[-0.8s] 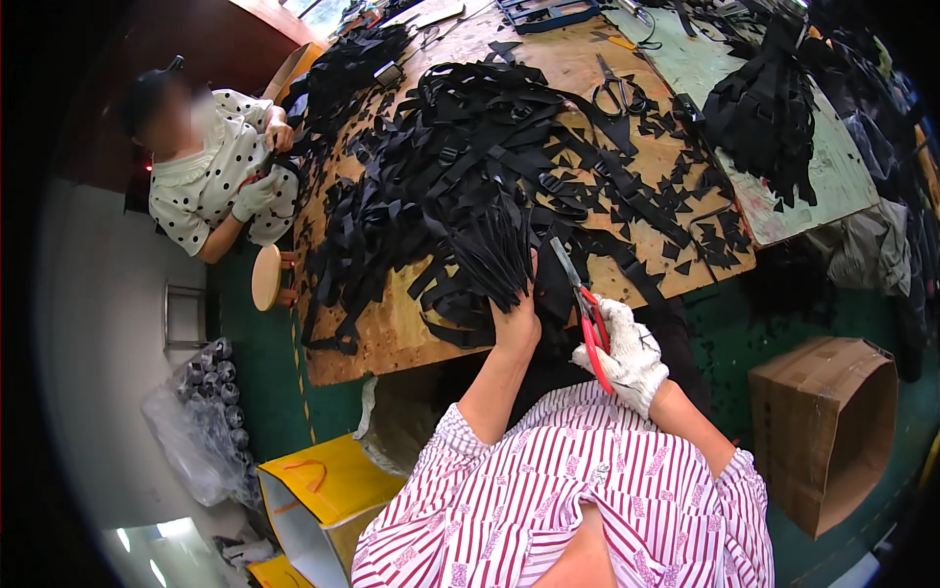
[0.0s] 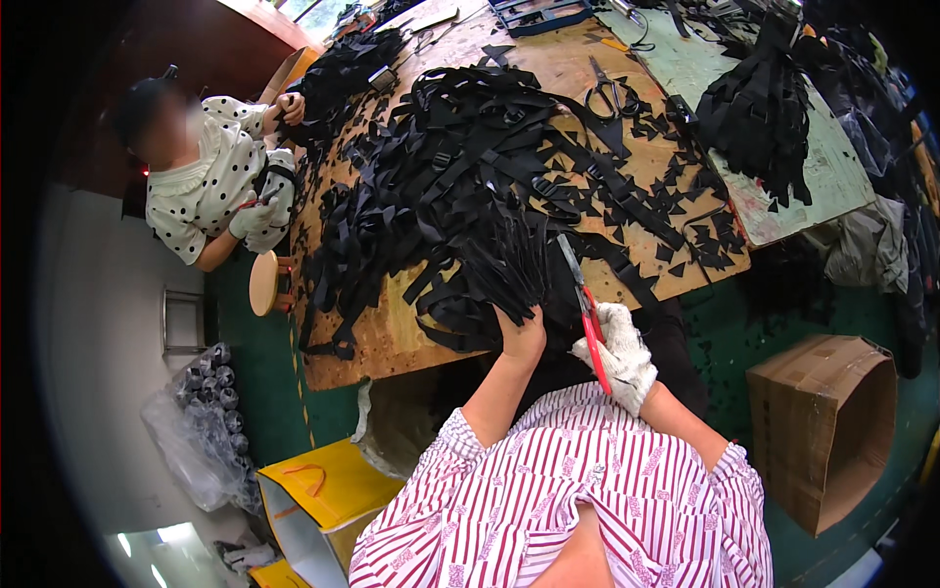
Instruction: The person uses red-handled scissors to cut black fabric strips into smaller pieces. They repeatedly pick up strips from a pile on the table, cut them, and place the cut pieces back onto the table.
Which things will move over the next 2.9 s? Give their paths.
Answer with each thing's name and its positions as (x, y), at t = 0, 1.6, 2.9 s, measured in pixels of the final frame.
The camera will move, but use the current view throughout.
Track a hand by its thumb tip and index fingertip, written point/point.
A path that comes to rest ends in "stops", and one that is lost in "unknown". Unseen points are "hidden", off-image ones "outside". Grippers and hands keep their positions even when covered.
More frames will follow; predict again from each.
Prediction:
red-handled scissors: (585, 303) (617, 246) (703, 307)
bundle of black fabric strips: (507, 270) (519, 268) (271, 111)
left hand: (531, 297)/(500, 263) (513, 277)/(505, 254) (263, 112)/(249, 104)
right hand: (574, 347)/(595, 313) (589, 285)/(611, 253) (668, 334)/(692, 314)

